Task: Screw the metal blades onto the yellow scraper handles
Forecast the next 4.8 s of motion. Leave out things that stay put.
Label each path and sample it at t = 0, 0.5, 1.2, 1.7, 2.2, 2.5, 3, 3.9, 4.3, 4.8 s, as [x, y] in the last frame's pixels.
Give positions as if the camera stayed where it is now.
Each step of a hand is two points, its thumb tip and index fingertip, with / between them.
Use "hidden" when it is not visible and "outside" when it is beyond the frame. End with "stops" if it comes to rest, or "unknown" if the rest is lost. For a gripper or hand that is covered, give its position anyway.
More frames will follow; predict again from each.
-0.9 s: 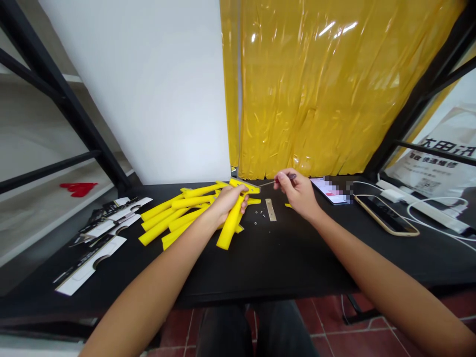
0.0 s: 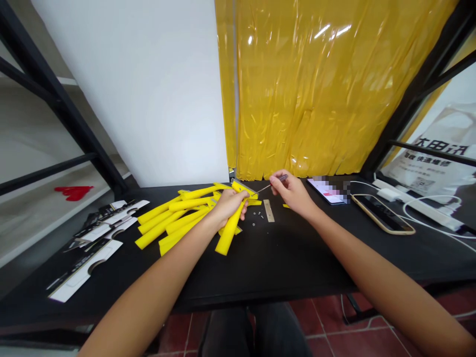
yellow scraper with metal blade: [234, 214] [229, 216] [236, 219] [249, 225] [245, 221] [245, 223] [244, 223] [243, 225] [243, 224] [240, 223]
left hand: [250, 196]/[247, 202] [248, 198]/[244, 201] [255, 198]/[253, 200] [263, 201]/[263, 204] [258, 201]/[258, 204] stops
right hand: [271, 178]/[271, 183] [267, 191]/[264, 195] [275, 178]/[273, 167] [286, 166]/[277, 167] [281, 171]/[275, 176] [282, 169]/[271, 174] [284, 168]/[275, 175] [283, 167]/[274, 176] [286, 166]/[275, 176] [283, 169]/[272, 176]

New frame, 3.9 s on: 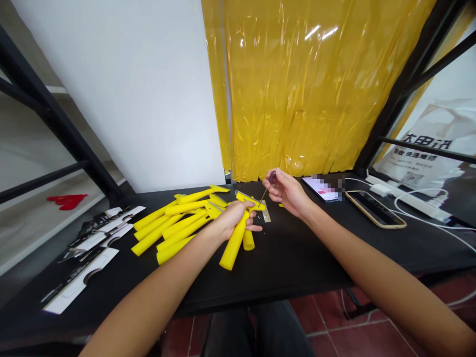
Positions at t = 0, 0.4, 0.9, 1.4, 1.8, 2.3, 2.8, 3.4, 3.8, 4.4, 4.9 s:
right hand: [276, 168]/[268, 177] [279, 167]/[269, 177] [276, 170]/[266, 177] [277, 168]/[266, 176] [284, 164]/[274, 173] [284, 169]/[272, 177] [272, 178]/[266, 183] [276, 176]/[266, 186] stops

